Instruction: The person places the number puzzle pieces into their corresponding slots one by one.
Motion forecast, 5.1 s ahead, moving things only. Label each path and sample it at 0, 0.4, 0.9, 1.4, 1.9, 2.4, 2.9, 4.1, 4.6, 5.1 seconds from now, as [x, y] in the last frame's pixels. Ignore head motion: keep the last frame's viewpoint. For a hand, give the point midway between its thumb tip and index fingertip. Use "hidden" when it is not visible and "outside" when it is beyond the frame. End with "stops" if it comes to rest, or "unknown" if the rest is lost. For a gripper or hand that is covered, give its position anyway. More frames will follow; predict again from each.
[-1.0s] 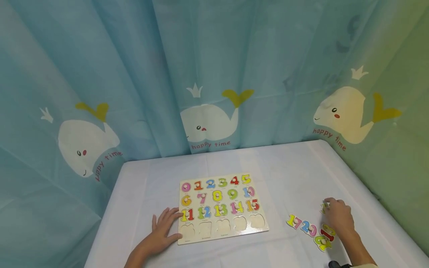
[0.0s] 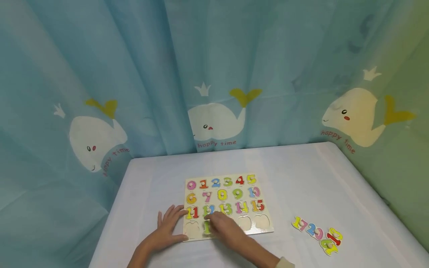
green and orange number 16 puzzle piece: [254, 220] [191, 229] stops
yellow and pink number 17 puzzle piece: [300, 224] [300, 224] [300, 224] [294, 222] [288, 221] [211, 230] stops
red and yellow number 18 puzzle piece: [334, 236] [334, 236] [334, 236] [334, 236] [334, 236] [334, 236] [334, 236] hidden [333, 234] [281, 220]

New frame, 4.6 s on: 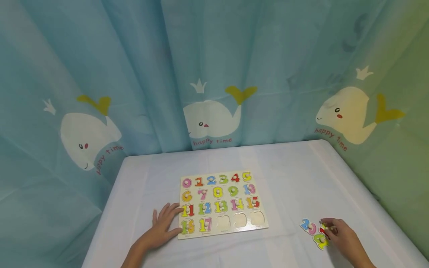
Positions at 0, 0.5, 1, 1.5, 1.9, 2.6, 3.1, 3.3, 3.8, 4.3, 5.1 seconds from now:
red and yellow number 18 puzzle piece: [325, 229] [275, 216] [225, 223] stops
yellow and green number 19 puzzle piece: [321, 240] [321, 240] [321, 240] [321, 240] [304, 238] [281, 234] [239, 219] stops
blue and pink number 20 puzzle piece: [308, 226] [308, 226] [308, 226] [308, 226] [308, 226] [308, 226] [308, 226] [308, 226] [308, 226] [308, 226] [257, 220]
right hand: [325, 228] [273, 214] [223, 221] [227, 218] [300, 228] [280, 234] [238, 217] [236, 218] [238, 216] [301, 219] [256, 214]

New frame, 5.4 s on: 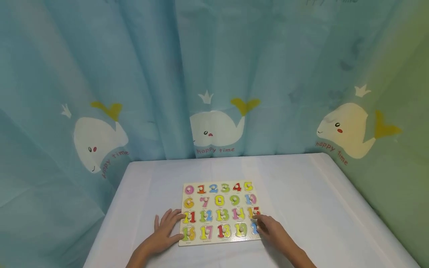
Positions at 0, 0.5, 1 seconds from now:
right hand: [255, 225] [263, 221] [262, 228]

